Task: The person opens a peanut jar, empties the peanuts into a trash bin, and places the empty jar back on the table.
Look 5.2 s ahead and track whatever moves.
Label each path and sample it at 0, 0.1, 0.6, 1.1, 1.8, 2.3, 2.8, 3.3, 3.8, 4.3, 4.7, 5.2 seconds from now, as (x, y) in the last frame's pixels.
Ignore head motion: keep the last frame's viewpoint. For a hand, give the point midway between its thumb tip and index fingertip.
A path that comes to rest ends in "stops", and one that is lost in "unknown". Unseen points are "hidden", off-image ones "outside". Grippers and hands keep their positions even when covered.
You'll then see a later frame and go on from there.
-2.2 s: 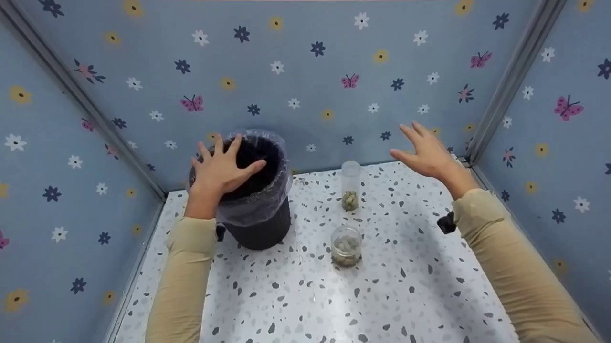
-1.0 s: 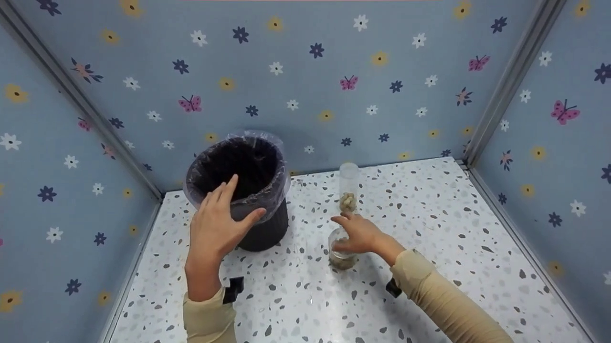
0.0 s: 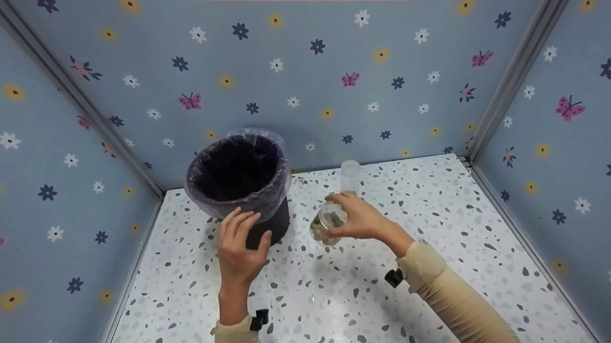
short wide clear plastic jar: (327, 226) (323, 223) (315, 236) (321, 248) (318, 247) (322, 251) (325, 251) (323, 251) (325, 248) (311, 251) (312, 248) (316, 246)
wide clear jar lid: (333, 215) (331, 211) (330, 222) (337, 237) (334, 235) (337, 239) (341, 240) (340, 241) (341, 240) (325, 239) (327, 238) (331, 235)
bunch of peanuts: (324, 232) (318, 228) (308, 242) (314, 254) (312, 252) (317, 255) (320, 256) (318, 255) (321, 251) (306, 254) (307, 251) (311, 248)
left hand: (259, 218) (265, 226) (290, 243) (308, 251) (305, 249) (310, 254) (314, 254) (312, 253) (316, 246) (297, 238) stops
right hand: (320, 212) (317, 208) (313, 220) (321, 233) (325, 211) (321, 223) (324, 226) (325, 226) (329, 222) (310, 226) (316, 225) (322, 213)

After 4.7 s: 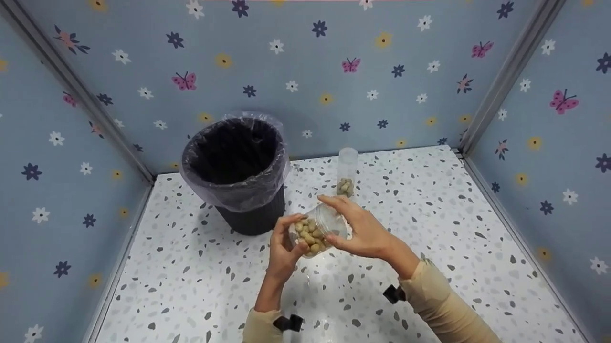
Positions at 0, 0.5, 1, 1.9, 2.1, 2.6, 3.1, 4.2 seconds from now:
wide clear jar lid: (331, 222) (338, 218) (341, 218) (348, 221) (346, 219) (342, 217) (342, 221) (374, 215)
right hand: (316, 211) (323, 198) (321, 209) (335, 200) (336, 199) (321, 208) (323, 223) (352, 214)

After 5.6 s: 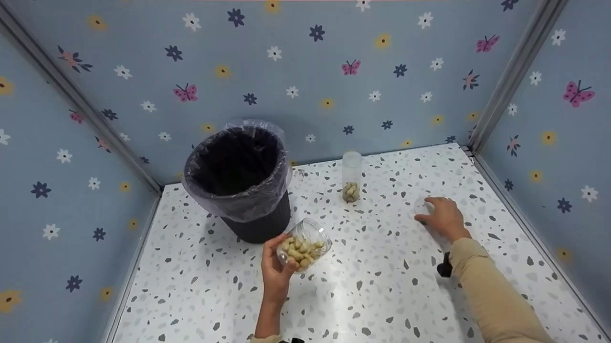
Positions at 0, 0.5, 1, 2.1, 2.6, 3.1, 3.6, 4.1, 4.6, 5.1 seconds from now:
short wide clear plastic jar: (305, 246) (302, 250) (265, 254) (205, 215) (187, 179) (197, 154) (204, 154) (207, 159) stops
bunch of peanuts: (301, 252) (300, 256) (263, 260) (204, 221) (188, 185) (196, 159) (220, 165) (219, 169) hidden hidden
left hand: (283, 243) (281, 246) (241, 254) (175, 216) (160, 172) (183, 141) (191, 140) (198, 146) stops
right hand: (413, 203) (414, 202) (380, 199) (266, 166) (266, 167) (267, 166) (268, 166) (268, 166) (268, 165) (283, 163)

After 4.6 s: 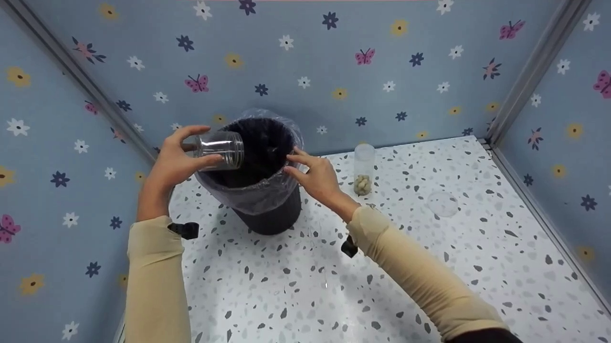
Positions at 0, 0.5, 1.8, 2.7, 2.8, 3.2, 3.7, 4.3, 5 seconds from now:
short wide clear plastic jar: (220, 151) (223, 151) (301, 209) (332, 223) (335, 221) (377, 194) (419, 166) (423, 159) (423, 168)
left hand: (209, 139) (210, 140) (285, 208) (313, 222) (311, 220) (305, 217) (296, 235) (280, 252) (283, 255)
right hand: (279, 157) (294, 155) (344, 215) (349, 235) (350, 232) (385, 200) (417, 169) (422, 157) (421, 166)

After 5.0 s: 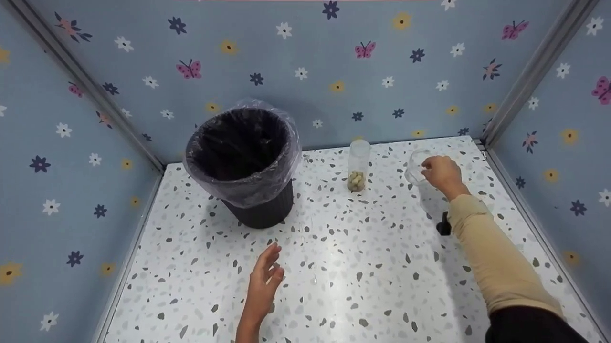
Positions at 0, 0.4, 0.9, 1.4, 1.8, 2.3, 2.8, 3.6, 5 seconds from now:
tall narrow clear bottle with peanuts: (357, 168) (357, 168) (357, 168) (358, 168) (358, 170) (354, 201) (352, 236) (348, 251) (339, 236)
small translucent bottle cap: (360, 147) (360, 147) (360, 147) (359, 148) (362, 154) (367, 180) (372, 217) (374, 231) (365, 219)
left hand: (273, 250) (269, 255) (275, 267) (277, 269) (282, 269) (288, 267) (297, 262) (318, 266) (306, 250)
right hand: (416, 164) (398, 152) (350, 142) (345, 145) (347, 149) (352, 173) (357, 209) (358, 222) (351, 212)

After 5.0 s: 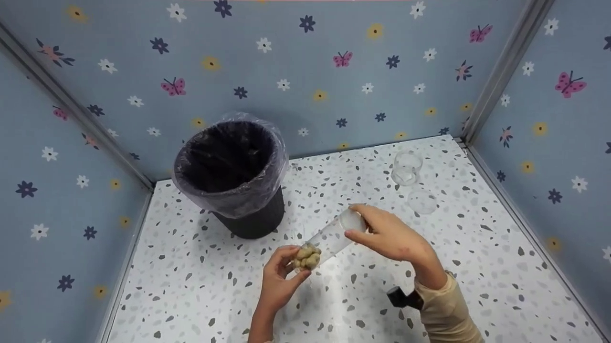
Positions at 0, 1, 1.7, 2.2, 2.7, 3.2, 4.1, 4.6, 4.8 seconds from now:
tall narrow clear bottle with peanuts: (329, 239) (325, 213) (326, 213) (328, 213) (328, 214) (327, 216) (319, 216) stops
small translucent bottle cap: (353, 220) (352, 197) (353, 196) (355, 198) (356, 197) (354, 200) (393, 191) (394, 198) (392, 203)
left hand: (298, 256) (294, 229) (295, 227) (296, 228) (296, 228) (295, 230) (289, 233) stops
right hand: (339, 215) (346, 185) (343, 190) (365, 173) (344, 187) (341, 197) (382, 187) (382, 192) (382, 198)

